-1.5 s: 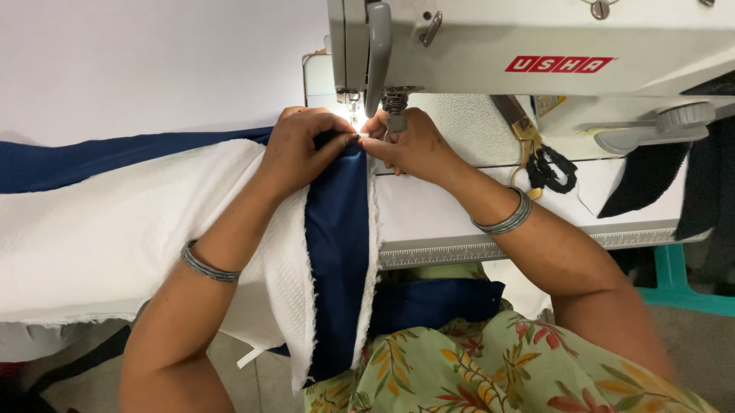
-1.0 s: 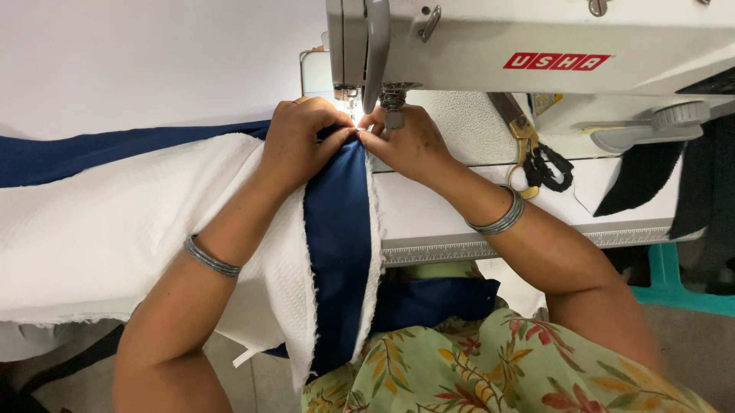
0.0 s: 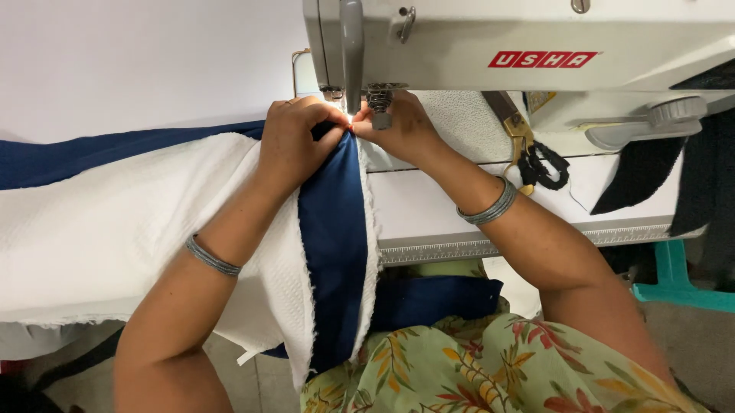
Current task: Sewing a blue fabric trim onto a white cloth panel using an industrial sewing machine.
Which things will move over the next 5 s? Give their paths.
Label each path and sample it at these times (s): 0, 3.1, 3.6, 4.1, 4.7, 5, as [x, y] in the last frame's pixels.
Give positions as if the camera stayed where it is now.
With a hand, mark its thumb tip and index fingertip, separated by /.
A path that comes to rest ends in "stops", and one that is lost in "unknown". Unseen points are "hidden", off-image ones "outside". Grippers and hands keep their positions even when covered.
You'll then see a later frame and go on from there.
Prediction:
white cloth panel: [144, 232] [157, 230] [156, 234] [198, 215] [190, 222] [177, 207]
blue fabric trim: [334, 224] [347, 251] [348, 252] [357, 207] [357, 207] [342, 203]
left hand: [343, 128]/[340, 125] [362, 187]/[366, 146] [366, 189]/[369, 149] [171, 201]/[111, 179] [147, 145]/[92, 121] [131, 145]/[77, 117]
right hand: [355, 126]/[364, 123] [642, 185]/[629, 178] unknown

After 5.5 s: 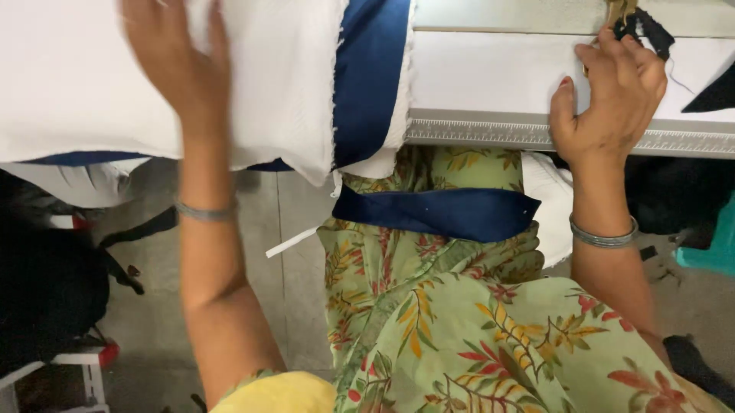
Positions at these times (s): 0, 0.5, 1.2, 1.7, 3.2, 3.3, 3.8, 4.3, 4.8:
white cloth panel: [149, 98] [177, 94] [168, 87] [163, 92] [166, 96] [165, 96] [154, 66] [169, 70] [163, 77]
blue fabric trim: [370, 80] [360, 66] [357, 49] [346, 44] [351, 41] [352, 39] [367, 31] stops
left hand: [225, 20]/[191, 1] [369, 150]/[363, 141] [365, 140]/[352, 128] [331, 148]/[330, 128] [360, 133]/[367, 111] [359, 131]/[368, 111] [360, 133]/[367, 129] stops
right hand: [574, 96]/[580, 64] [570, 90]/[574, 58] [468, 124]/[461, 104] [388, 144]/[373, 121] [387, 150]/[379, 139] [395, 138]/[385, 126] [420, 17]/[400, 3] [416, 26]/[390, 13] [415, 25]/[387, 12]

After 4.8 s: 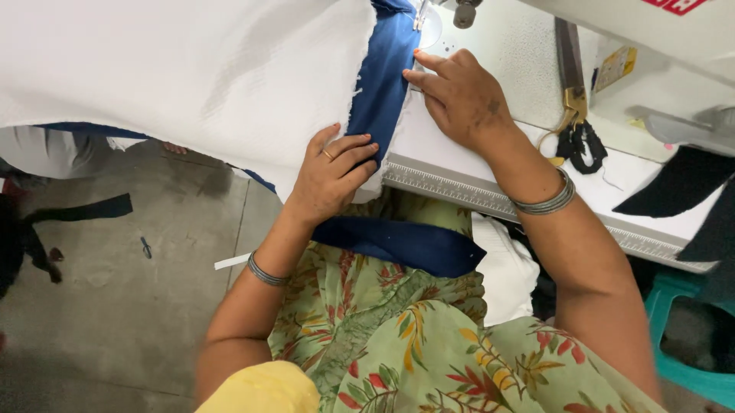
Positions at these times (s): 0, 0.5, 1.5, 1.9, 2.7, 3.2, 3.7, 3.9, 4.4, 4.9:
white cloth panel: [189, 71] [199, 96] [189, 73] [189, 71] [180, 53] [177, 49] [182, 53] [187, 57] [182, 58] [160, 49]
blue fabric trim: [380, 86] [341, 99] [369, 87] [369, 82] [423, 60] [425, 26] [411, 4] [393, 4] [334, 104] [388, 74]
left hand: [363, 170]/[372, 166] [349, 167]/[358, 168] [346, 166]/[358, 167] [350, 166]/[359, 168] [380, 158]/[383, 149] [394, 130]/[395, 120] [401, 97]/[404, 87] [400, 82]/[401, 69] [405, 57]/[402, 46] [280, 48]/[252, 5]
right hand: [426, 92]/[407, 76] [425, 99]/[400, 79] [432, 100]/[404, 75] [431, 99]/[404, 75] [436, 104]/[412, 80] [434, 103]/[412, 79] [433, 102]/[411, 79] [430, 101]/[409, 75] [433, 89]/[423, 66] [435, 94]/[430, 76]

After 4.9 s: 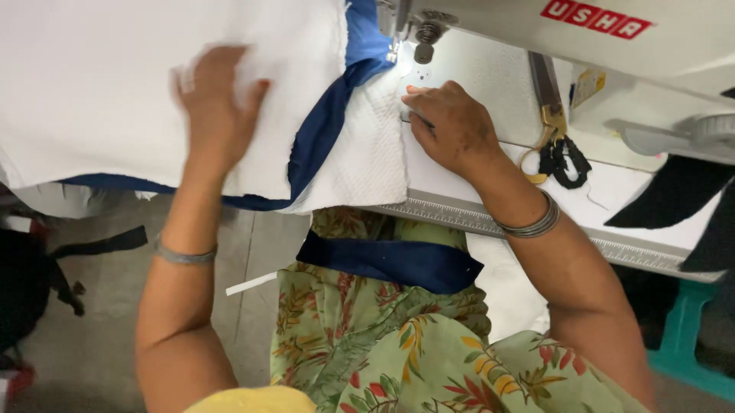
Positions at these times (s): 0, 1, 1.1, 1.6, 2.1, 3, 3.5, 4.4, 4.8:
white cloth panel: [161, 98] [253, 90] [226, 75] [214, 57] [197, 66] outside [227, 37] [196, 31] outside
blue fabric trim: [327, 115] [327, 115] [327, 115] [346, 104] [315, 94] [354, 64] [383, 119] [269, 115] [207, 51]
right hand: [415, 117]/[409, 101] [375, 209]/[360, 185] [381, 206]/[371, 184] [386, 204]/[381, 186] [393, 201]/[387, 185] [395, 199]/[396, 192] [388, 196]/[387, 186] [384, 189]/[376, 163] [387, 195]/[380, 171]

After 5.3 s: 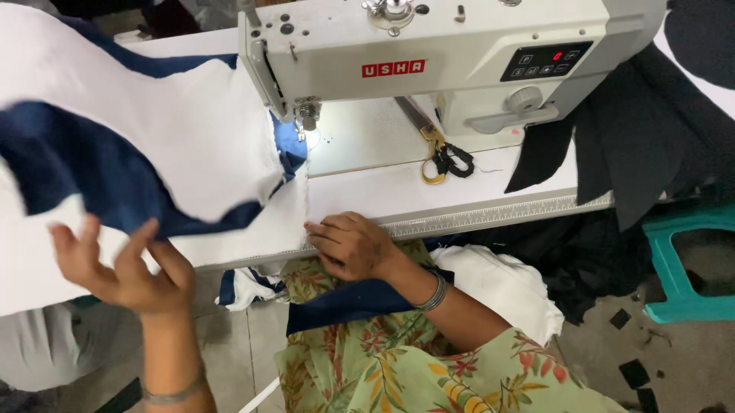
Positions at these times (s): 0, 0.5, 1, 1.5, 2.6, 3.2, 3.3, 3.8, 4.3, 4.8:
white cloth panel: [172, 132] [123, 189] [118, 235] [134, 231] [126, 221] [145, 204] [143, 205] [144, 213] [146, 217] [138, 220]
blue fabric trim: [115, 178] [195, 265] [240, 240] [240, 240] [257, 213] [288, 199] stops
left hand: [139, 238]/[145, 228] [179, 286]/[171, 275] [216, 211]/[211, 215] [271, 233]/[246, 206] [221, 206]/[217, 196] [284, 246]/[287, 231] [299, 254]/[303, 234] [297, 249]/[302, 236] [299, 254]/[303, 242] [293, 254]/[293, 244]
right hand: [323, 253]/[311, 237] [318, 254]/[305, 240] [316, 258]/[296, 241] [317, 257]/[299, 243] [280, 239]/[282, 238] [320, 246]/[318, 243] [320, 248]/[316, 244] [322, 247]/[317, 237] [321, 248]/[317, 238] [316, 244]/[309, 238]

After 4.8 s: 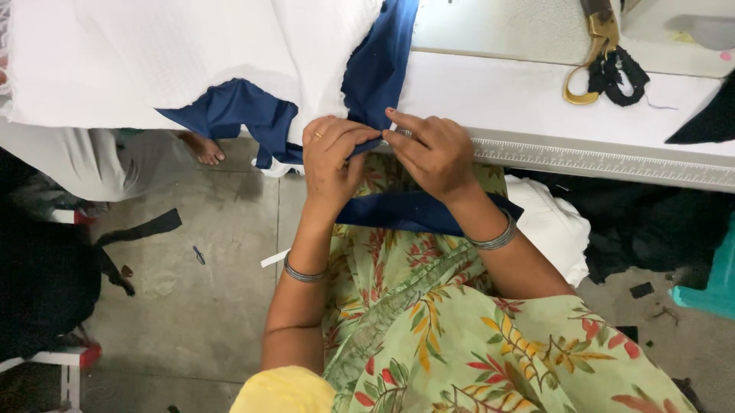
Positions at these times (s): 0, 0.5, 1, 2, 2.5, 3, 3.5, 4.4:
white cloth panel: [189, 52] [191, 57] [188, 58] [181, 21] [182, 19] [160, 34] stops
blue fabric trim: [374, 78] [372, 82] [373, 81] [367, 77] [375, 79] [367, 91] stops
left hand: [364, 145]/[369, 133] [374, 154]/[379, 137] [368, 154]/[377, 139] [327, 31]/[331, 25] [380, 91]/[384, 50] [388, 126]/[392, 63] stops
right hand: [394, 140]/[390, 131] [390, 145]/[392, 144] [391, 145]/[390, 139] [387, 152]/[387, 146] [389, 153]/[388, 147] stops

